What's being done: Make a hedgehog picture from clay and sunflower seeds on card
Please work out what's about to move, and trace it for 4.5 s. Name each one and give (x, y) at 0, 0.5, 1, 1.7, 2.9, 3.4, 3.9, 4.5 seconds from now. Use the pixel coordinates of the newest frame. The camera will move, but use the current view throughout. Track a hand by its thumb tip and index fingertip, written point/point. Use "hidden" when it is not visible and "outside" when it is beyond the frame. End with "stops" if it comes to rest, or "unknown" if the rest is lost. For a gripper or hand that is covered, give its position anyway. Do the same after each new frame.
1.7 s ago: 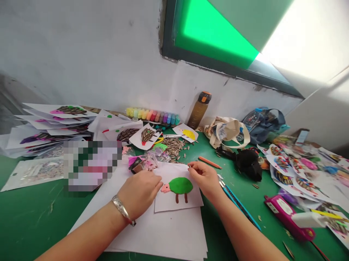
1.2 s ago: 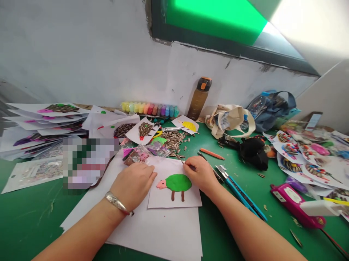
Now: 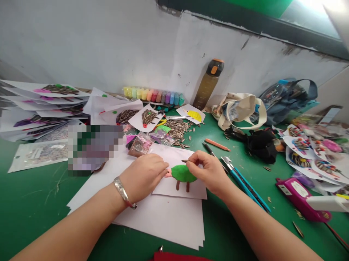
striped sunflower seed: (185, 161) (181, 163) (183, 160) (181, 163) (176, 166) stops
left hand: (170, 171)/(169, 174) (166, 181)/(167, 178) (126, 150)/(139, 143) (154, 176)/(159, 164) (171, 180)/(173, 170) stops
right hand: (190, 164)/(191, 166) (187, 164)/(182, 164) (189, 160)/(184, 161) (187, 163)/(182, 165) (180, 166)/(178, 172) (179, 165)/(178, 170) (177, 165)/(176, 171) (182, 163)/(180, 167)

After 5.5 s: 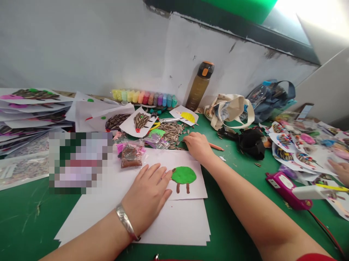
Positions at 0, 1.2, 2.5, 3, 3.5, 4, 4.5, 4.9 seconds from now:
left hand: (168, 188)/(173, 175) (170, 192)/(173, 178) (170, 192)/(173, 178) (171, 191)/(174, 177) (169, 192)/(174, 177) (170, 194)/(174, 179) stops
right hand: (187, 141)/(184, 144) (181, 174)/(175, 173) (181, 173)/(181, 179) (179, 172)/(179, 178) (184, 144)/(181, 150) (174, 146)/(174, 149) (174, 146)/(172, 147) (177, 142)/(174, 144)

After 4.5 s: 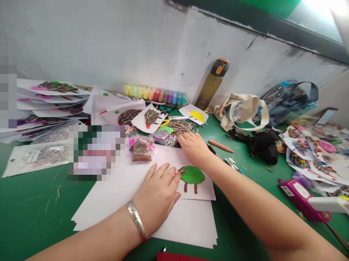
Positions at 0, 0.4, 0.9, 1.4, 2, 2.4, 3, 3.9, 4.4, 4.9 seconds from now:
striped sunflower seed: hidden (180, 135) (187, 172) (183, 176) stops
striped sunflower seed: hidden hidden hidden hidden hidden hidden hidden (187, 136) (191, 166) (187, 167)
right hand: (183, 143)/(181, 144) (187, 139)/(183, 141) (193, 174)/(187, 176) (187, 176)/(184, 182) (186, 176)/(182, 182) (189, 173)/(189, 181) (190, 173)/(190, 180) (195, 143)/(190, 147) (194, 165)/(192, 167) (191, 164)/(189, 170)

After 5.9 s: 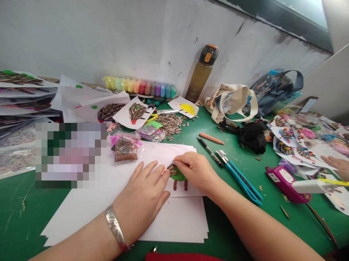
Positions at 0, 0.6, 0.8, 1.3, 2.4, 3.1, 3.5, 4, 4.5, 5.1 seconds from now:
striped sunflower seed: hidden hidden hidden hidden (185, 164) (181, 165) (178, 166) stops
right hand: (178, 162)/(176, 169) (181, 162)/(178, 166) (181, 162)/(178, 167) (188, 140)/(182, 143) (189, 164)/(186, 162) (186, 166)/(179, 165) (183, 165)/(178, 167) (180, 166)/(177, 171) (183, 165)/(180, 170) (182, 165)/(180, 173)

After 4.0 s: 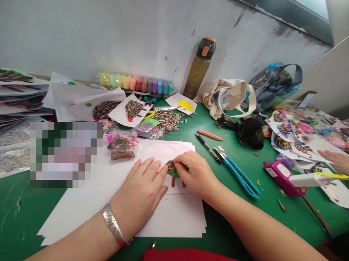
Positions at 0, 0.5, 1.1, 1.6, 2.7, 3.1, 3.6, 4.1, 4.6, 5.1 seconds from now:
striped sunflower seed: hidden hidden hidden hidden (182, 134) (177, 162) (173, 167) stops
right hand: (177, 163)/(175, 168) (181, 162)/(178, 167) (179, 162)/(177, 170) (181, 131)/(176, 134) (185, 135)/(180, 136) (180, 165)/(178, 168) (176, 167)/(175, 171) (180, 167)/(180, 175) (180, 168)/(179, 172) (178, 167)/(179, 175)

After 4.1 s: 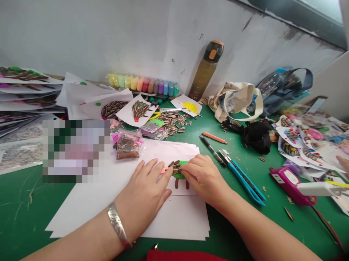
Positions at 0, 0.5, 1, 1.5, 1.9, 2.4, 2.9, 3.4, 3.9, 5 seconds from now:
striped sunflower seed: hidden hidden hidden hidden (188, 120) (189, 154) (182, 173) (178, 175) stops
right hand: (184, 169)/(184, 176) (184, 169)/(183, 173) (182, 168)/(183, 176) (195, 143)/(190, 147) (190, 123)/(188, 124) (193, 152)/(188, 152) (187, 173)/(181, 174) (183, 174)/(178, 174) (181, 173)/(179, 181) (184, 174)/(183, 182)

